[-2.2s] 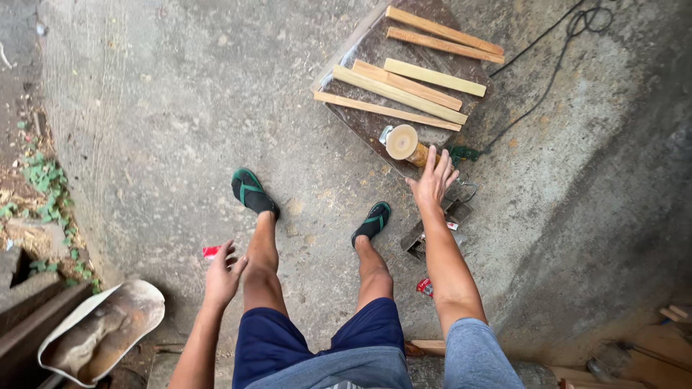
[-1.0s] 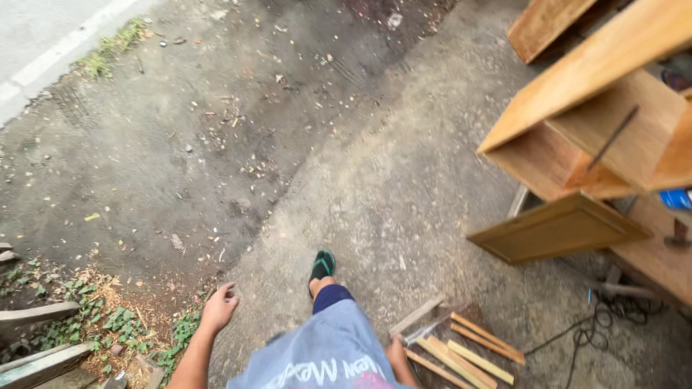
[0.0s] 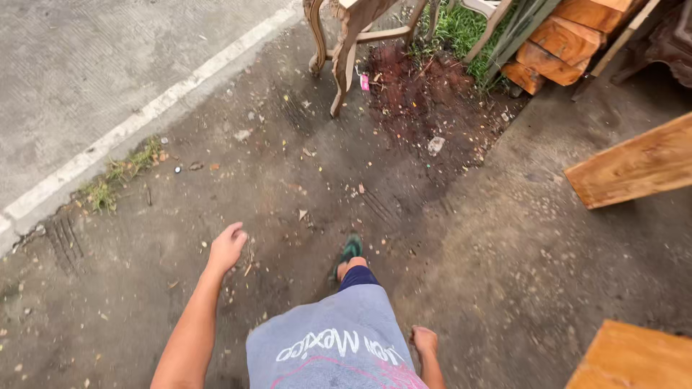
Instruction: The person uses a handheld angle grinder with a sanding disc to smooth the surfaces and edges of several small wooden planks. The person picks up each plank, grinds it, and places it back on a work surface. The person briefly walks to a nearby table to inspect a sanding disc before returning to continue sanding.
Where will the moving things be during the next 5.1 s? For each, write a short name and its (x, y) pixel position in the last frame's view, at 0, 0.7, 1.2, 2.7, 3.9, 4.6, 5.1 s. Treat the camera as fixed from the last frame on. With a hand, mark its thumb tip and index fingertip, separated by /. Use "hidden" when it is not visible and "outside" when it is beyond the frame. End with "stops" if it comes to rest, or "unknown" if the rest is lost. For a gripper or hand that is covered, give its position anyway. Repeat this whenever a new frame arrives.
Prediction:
red sandpaper disc with yellow back: hidden (384, 56) (391, 120) (301, 139) (438, 97) (448, 110) (451, 101)
round layered backing pad: hidden (359, 48) (359, 48) (325, 151) (477, 113) (450, 88) (446, 112)
left hand: (247, 229)/(242, 217) (296, 172)/(295, 170) (349, 133)/(352, 131) (295, 144)/(312, 153) (421, 79)/(457, 121) (430, 107)/(461, 159) (425, 127)/(451, 177)
right hand: (410, 318)/(405, 324) (402, 104)/(405, 107) (401, 132)/(407, 136) (330, 165)/(331, 167) (447, 162)/(495, 164) (420, 126)/(481, 100) (417, 139)/(472, 119)

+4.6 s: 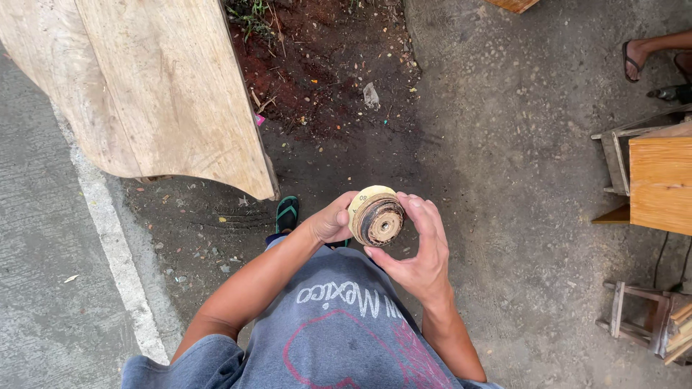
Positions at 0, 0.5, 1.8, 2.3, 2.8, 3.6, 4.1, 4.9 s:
red sandpaper disc with yellow back: (370, 210) (380, 215) (421, 223) (403, 208) (357, 215) (276, 240) (317, 282) (396, 267)
round layered backing pad: (379, 220) (385, 225) (420, 230) (400, 212) (359, 212) (266, 234) (305, 275) (384, 263)
left hand: (342, 213)/(391, 200) (352, 224)/(398, 217) (384, 221)/(430, 223) (372, 192)/(415, 209) (358, 202)/(361, 192) (290, 213)/(306, 228) (342, 267)/(348, 289) (412, 247)/(390, 254)
right hand: (367, 246)/(412, 199) (374, 253)/(410, 208) (397, 253)/(445, 219) (383, 241)/(417, 224) (357, 227)/(372, 215) (292, 242)/(312, 224) (332, 386)/(373, 328) (390, 269)/(399, 264)

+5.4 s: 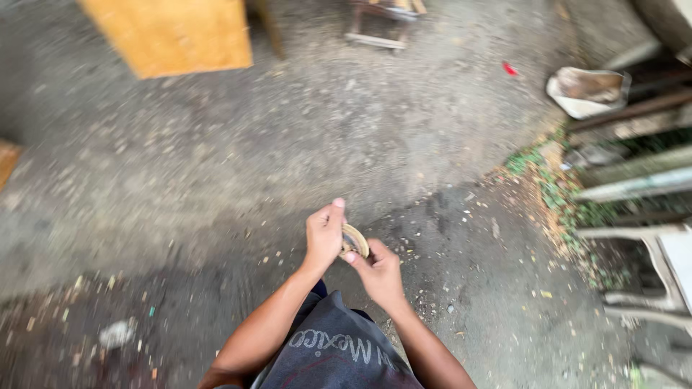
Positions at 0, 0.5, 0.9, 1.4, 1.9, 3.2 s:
red sandpaper disc with yellow back: (355, 239) (390, 232) hidden hidden hidden (371, 228)
round layered backing pad: (351, 242) (387, 234) hidden hidden hidden (374, 227)
left hand: (340, 203)/(344, 224) (381, 196)/(377, 218) (430, 183)/(436, 206) (471, 133)/(494, 150) (502, 105)/(565, 115) (335, 182)/(385, 182)
right hand: (348, 252)/(350, 243) (386, 243)/(393, 235) (447, 216)/(458, 194) (511, 173)/(512, 147) (566, 147)/(537, 85) (400, 231)/(340, 141)

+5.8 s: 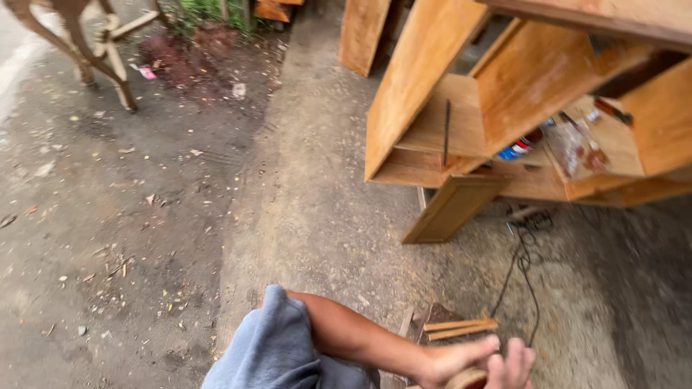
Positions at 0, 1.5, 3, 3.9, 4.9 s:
red sandpaper disc with yellow back: (467, 380) (532, 335) hidden (480, 276) (485, 264)
round layered backing pad: (467, 379) (546, 339) hidden (484, 273) (491, 264)
left hand: (493, 334)/(521, 372) (563, 312)/(538, 318) (502, 274)/(510, 274) (479, 238)/(505, 246) (500, 235)/(485, 249)
right hand: (483, 325)/(491, 302) (544, 348)/(543, 336) (504, 253)/(492, 240) (466, 240)/(481, 236) (487, 273)/(493, 273)

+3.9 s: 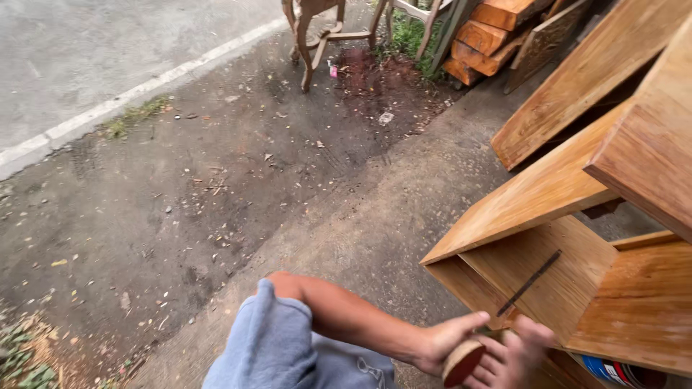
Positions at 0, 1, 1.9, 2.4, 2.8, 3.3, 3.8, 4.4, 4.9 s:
red sandpaper disc with yellow back: (465, 365) (471, 353) (476, 356) (508, 300) (529, 265) hidden hidden hidden hidden
round layered backing pad: (460, 360) (466, 353) (477, 358) hidden hidden hidden hidden hidden hidden
left hand: (484, 315)/(516, 353) (501, 325)/(474, 330) (491, 319)/(478, 327) (441, 332)/(432, 335) (433, 346)/(428, 344) (400, 374)/(396, 367) outside outside outside
right hand: (484, 316)/(512, 327) (452, 358)/(464, 366) (477, 371)/(478, 368) (527, 351)/(542, 348) outside outside outside outside outside

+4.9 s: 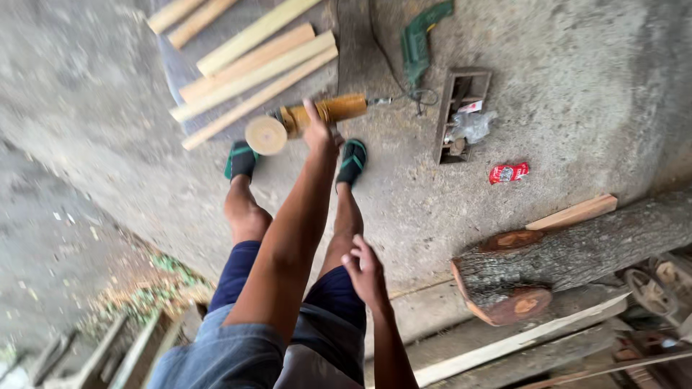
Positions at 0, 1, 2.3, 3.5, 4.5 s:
yellow angle grinder: (311, 115) (337, 242) (383, 205) (418, 211) (418, 210)
long thin wooden plank: (261, 97) (261, 97) (249, 118) (213, 205) (244, 199)
left hand: (306, 100)/(330, 121) (368, 244)/(383, 224) (240, 138)/(236, 132) (215, 244)/(235, 220) (229, 259)/(245, 232)
right hand: (348, 259)/(360, 239) (353, 272)/(347, 228) (372, 224)/(374, 200) (391, 229)/(391, 207) (385, 232)/(385, 210)

